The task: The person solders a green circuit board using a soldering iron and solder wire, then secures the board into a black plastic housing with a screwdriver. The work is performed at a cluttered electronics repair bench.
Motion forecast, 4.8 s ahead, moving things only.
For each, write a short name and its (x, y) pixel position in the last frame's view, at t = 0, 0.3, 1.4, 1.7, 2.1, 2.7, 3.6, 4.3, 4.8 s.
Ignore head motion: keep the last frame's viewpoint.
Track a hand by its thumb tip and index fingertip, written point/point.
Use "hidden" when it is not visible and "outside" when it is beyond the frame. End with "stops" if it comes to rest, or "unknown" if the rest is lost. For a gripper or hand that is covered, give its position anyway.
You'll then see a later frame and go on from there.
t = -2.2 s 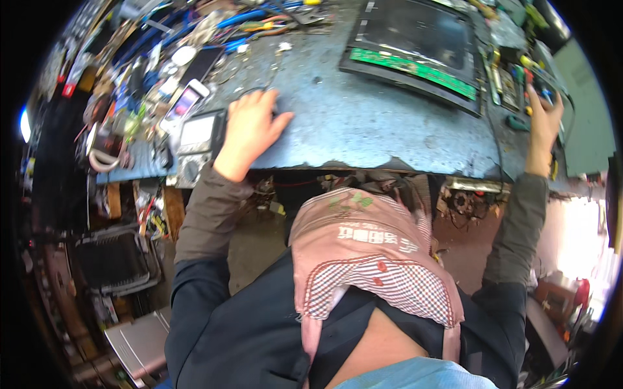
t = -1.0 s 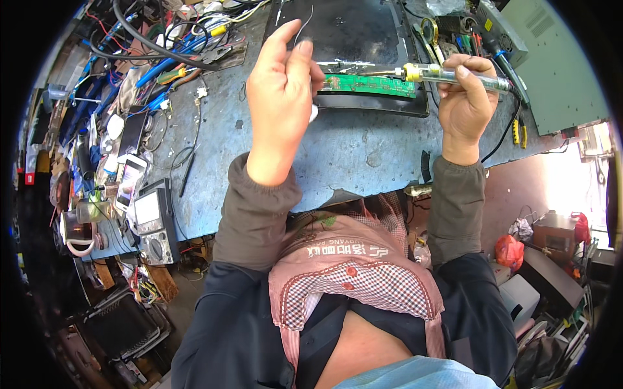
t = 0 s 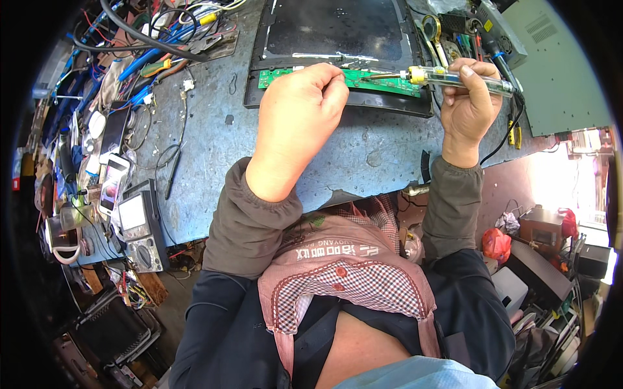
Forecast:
soldering iron with yellow collar: (446, 78) (446, 78) (464, 81) (462, 85) (478, 91) (481, 96) (492, 96) (490, 87) (499, 86)
solder wire on white spool: hidden hidden (345, 60) (364, 72) hidden hidden (383, 68) (320, 107) (184, 83)
left hand: (339, 79)/(338, 73) (343, 80)/(340, 77) (343, 72)/(344, 67) (359, 79)/(357, 71) (367, 83)/(367, 76) (387, 85)/(386, 79) (377, 72)/(376, 69) (322, 44)/(326, 39) (170, 70)/(174, 68)
right hand: (467, 67)/(471, 70) (466, 68)/(470, 71) (486, 76)/(491, 79) (481, 75)/(485, 77) (493, 82)/(499, 86) (493, 83)/(499, 83) (503, 89)/(508, 92) (504, 84)/(504, 90) (507, 81)/(505, 86)

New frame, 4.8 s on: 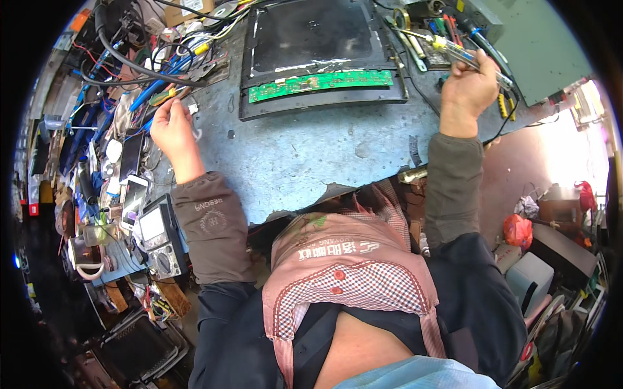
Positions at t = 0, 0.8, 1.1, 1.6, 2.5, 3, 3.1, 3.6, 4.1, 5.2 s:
soldering iron with yellow collar: (459, 53) outside (459, 0) (474, 17) (474, 17) (474, 17) (474, 17) hidden hidden hidden
solder wire on white spool: (188, 109) (188, 132) stops
black plastic cooktop cover: (315, 49) (315, 49) (315, 49) (314, 46) (316, 49) (311, 49) (322, 48) (399, 37) (484, 73) (428, 56)
green circuit board: (320, 83) (320, 83) (320, 83) (318, 84) (319, 80) (322, 78) (330, 76) (415, 100) (500, 151) (453, 98)
cooktop base with copper coil: hidden hidden hidden hidden hidden hidden hidden (263, 59) (263, 59) (279, 120)
white ribbon cable with connector: hidden hidden hidden hidden hidden hidden hidden hidden (363, 41) (338, 96)
left hand: (174, 99)/(177, 97) (209, 83)/(204, 77) (245, 83)/(242, 78) (238, 84)/(246, 85) (243, 76)/(247, 78) (240, 83)/(243, 78) (245, 85)/(248, 84) (309, 92)/(307, 66) (388, 119)/(387, 95) (365, 143)/(381, 130)
right hand: (479, 51)/(478, 56) outside outside (425, 47)/(442, 34) (397, 56)/(400, 60) (390, 77)/(391, 70) (396, 76)/(404, 65) (501, 122)/(519, 94) (545, 169)/(565, 156) (476, 91)/(512, 70)

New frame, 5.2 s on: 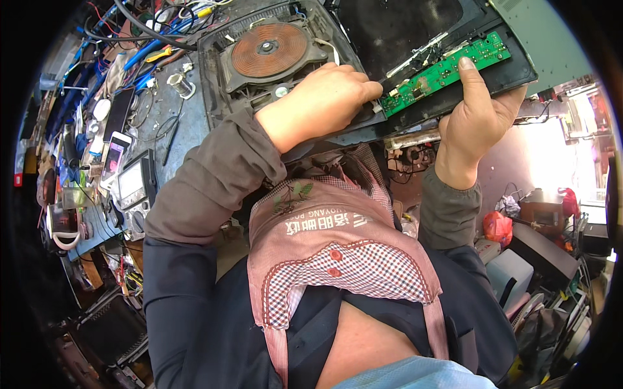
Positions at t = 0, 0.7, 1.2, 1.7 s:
white ribbon cable with connector: (335, 54) (331, 45) (328, 40) (323, 46)
left hand: (356, 105)/(372, 93) (376, 85)/(383, 80) (386, 82)/(385, 76) (385, 87)/(388, 83)

